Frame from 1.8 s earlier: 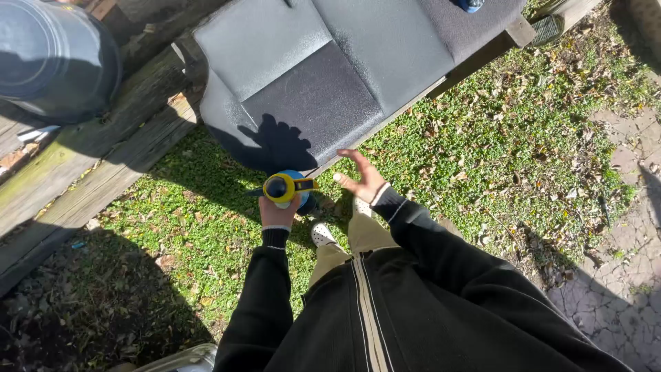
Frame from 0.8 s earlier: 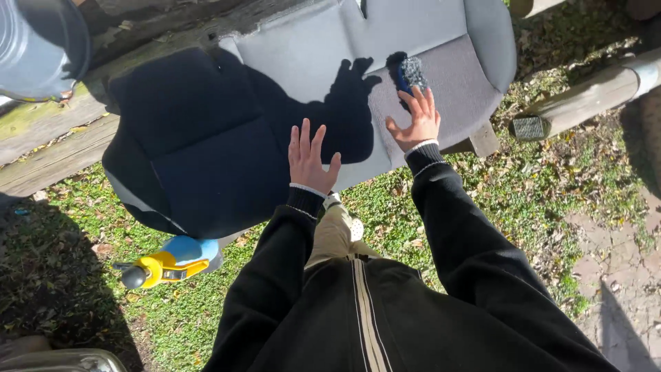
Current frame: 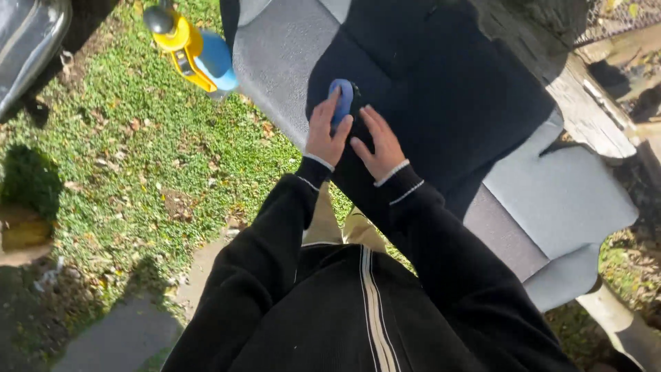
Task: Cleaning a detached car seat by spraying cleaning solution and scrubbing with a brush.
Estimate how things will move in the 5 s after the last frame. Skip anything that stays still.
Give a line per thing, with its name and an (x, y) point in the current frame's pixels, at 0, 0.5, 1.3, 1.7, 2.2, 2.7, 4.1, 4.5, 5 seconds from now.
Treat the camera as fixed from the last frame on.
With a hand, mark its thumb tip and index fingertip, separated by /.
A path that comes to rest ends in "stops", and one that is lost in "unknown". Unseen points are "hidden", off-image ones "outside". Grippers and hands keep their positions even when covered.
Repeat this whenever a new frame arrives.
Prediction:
blue scrub brush: (342, 101) (353, 90) (313, 17) outside outside (272, 30) (334, 127) (314, 133) (317, 120)
left hand: (353, 119)/(339, 90) (351, 107)/(363, 83) unknown
right hand: (354, 141)/(362, 110) (383, 99)/(393, 63) (391, 101)/(401, 68) (392, 98)/(404, 66) (391, 99)/(405, 67) (394, 98)/(405, 65) (426, 36)/outside (413, 48)/(424, 10) (412, 50)/(422, 13)

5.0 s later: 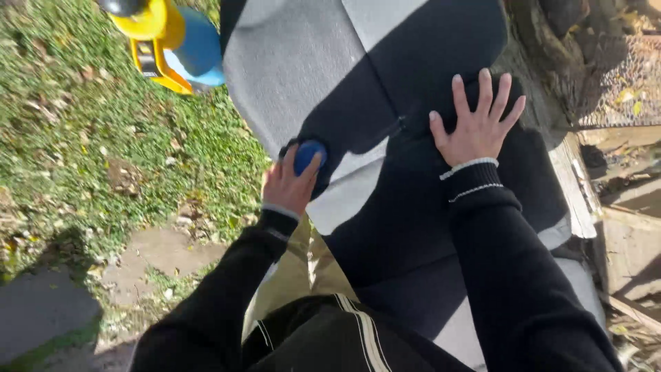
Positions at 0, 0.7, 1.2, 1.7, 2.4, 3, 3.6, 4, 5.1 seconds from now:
blue scrub brush: (308, 159) (386, 106) (362, 98) (338, 96) (308, 88) (393, 9) (264, 48) outside (257, 5)
left hand: (319, 170)/(326, 153) (381, 119)/(385, 103) (368, 117)/(369, 98) (347, 112)/(354, 93) (326, 104)/(326, 83) (388, 46)/(399, 16) (297, 66)/(291, 40) (365, 2)/outside (283, 40)/(274, 4)
right hand: (436, 112)/(459, 77) (446, 113)/(463, 78) (445, 115)/(463, 79) (445, 114)/(463, 78) (443, 107)/(463, 74) (447, 118)/(465, 82) stops

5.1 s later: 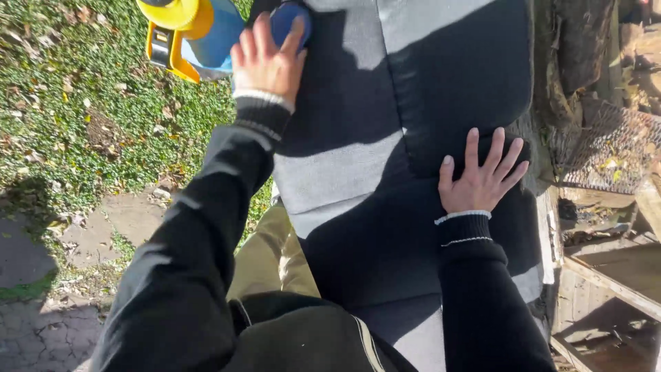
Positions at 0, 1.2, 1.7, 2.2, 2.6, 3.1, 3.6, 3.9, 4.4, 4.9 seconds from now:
yellow and blue pump sprayer: (196, 34) (196, 34) (196, 34) (196, 34) (196, 34) (196, 34) (197, 31) (176, 109) (196, 304) (182, 250)
blue scrub brush: (288, 28) (362, 150) (398, 183) (400, 180) (368, 172) (414, 251) (394, 236) stops
left hand: (304, 58)/(303, 23) (360, 139)/(373, 131) (391, 183)/(408, 176) (397, 182)/(413, 171) (367, 181)/(378, 166) (411, 233)/(415, 213) (214, 52)/(205, 46) (189, 120)/(200, 126) (195, 294)/(196, 309) (180, 236)/(186, 250)
right hand: (447, 166)/(473, 136) (448, 155)/(474, 128) (450, 163)/(477, 133) (447, 162)/(474, 132) (452, 160)/(479, 127) (472, 171)/(469, 149) (355, 243)/(378, 215) (333, 245)/(359, 218) (335, 268)/(353, 235) (345, 260)/(365, 228)

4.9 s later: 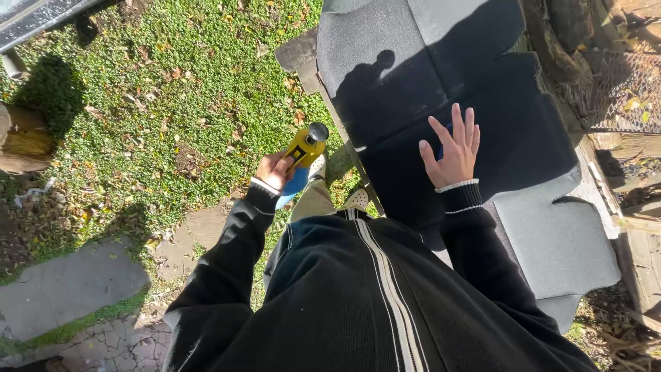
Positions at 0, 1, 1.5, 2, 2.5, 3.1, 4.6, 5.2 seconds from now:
yellow and blue pump sprayer: (301, 157) (267, 48) (274, 47) (295, 116) (325, 133) (295, 58) (329, 34) (358, 70)
left hand: (292, 158)/(296, 170) (255, 32)/(263, 44) (258, 35)/(270, 45) (284, 114)/(285, 134) (314, 125)/(313, 145) (280, 54)/(286, 74) (315, 27)/(325, 45) (346, 60)/(352, 77)
right hand: (420, 142)/(430, 118) (435, 139)/(449, 120) (436, 145)/(451, 125) (434, 149)/(451, 129) (436, 149)/(454, 129) (437, 147)/(456, 128) (440, 154)/(460, 136) (441, 158)/(460, 141)

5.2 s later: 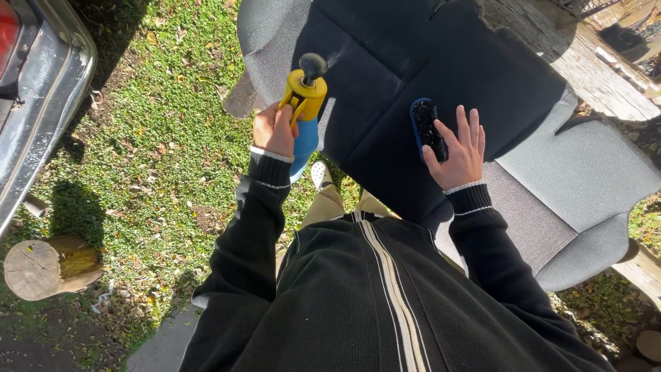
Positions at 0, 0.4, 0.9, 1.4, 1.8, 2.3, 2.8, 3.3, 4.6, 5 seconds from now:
yellow and blue pump sprayer: (304, 112) (334, 131) (331, 167) (296, 191) (257, 139) (242, 94) (252, 92) (231, 43) stops
blue scrub brush: (428, 128) (428, 128) (428, 128) (433, 122) (437, 132) (395, 138) (337, 130) (282, 118) (209, 47) (196, 92)
gray car seat cushion: (444, 124) (444, 124) (444, 124) (444, 124) (444, 124) (444, 124) (444, 124) (444, 124) hidden (373, 53)
left hand: (287, 110)/(301, 120) (324, 134)/(331, 153) (319, 170)/(321, 194) (265, 203)/(275, 222) (209, 156)/(222, 173) (212, 93)/(211, 96) (241, 108)/(217, 107) (312, 139)/(288, 120) (216, 62)/(206, 46) (207, 104)/(201, 91)
right hand: (424, 146)/(437, 121) (425, 147)/(437, 123) (420, 147)/(435, 121) (419, 144)/(452, 107) (426, 149)/(458, 127) (369, 152)/(421, 125) (345, 149)/(349, 121) (361, 92)/(366, 69) unknown

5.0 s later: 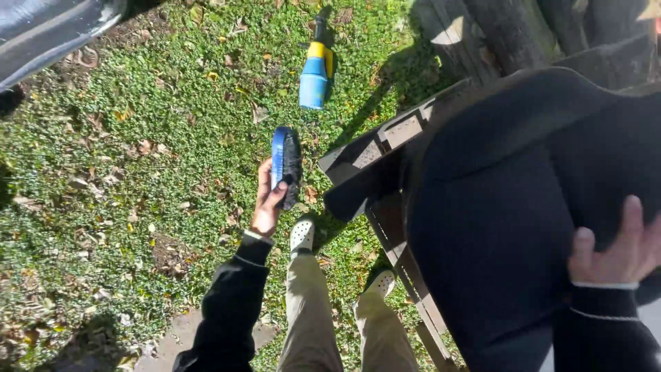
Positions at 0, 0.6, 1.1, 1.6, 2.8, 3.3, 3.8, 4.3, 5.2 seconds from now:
blue scrub brush: (285, 166) (406, 167) (408, 147) (417, 176) (459, 176) (471, 137) (489, 136) (517, 181) (524, 232)
gray car seat cushion: (537, 222) (620, 302) (613, 309) stops
left hand: (288, 182)/(280, 155) (419, 199)/(410, 158) (421, 164)/(414, 134) (421, 197)/(427, 172) (452, 194)/(473, 170) (459, 154)/(491, 132) (473, 156)/(514, 127) (496, 199)/(526, 185) (511, 254)/(535, 231)
right hand: (577, 230)/(630, 196) (486, 239)/(521, 192) (553, 246)/(568, 207) (601, 236)/(601, 205) (609, 231)/(608, 205) (607, 232)/(606, 208) (611, 230)/(610, 206) (623, 231)/(614, 205) (626, 233)/(616, 209)

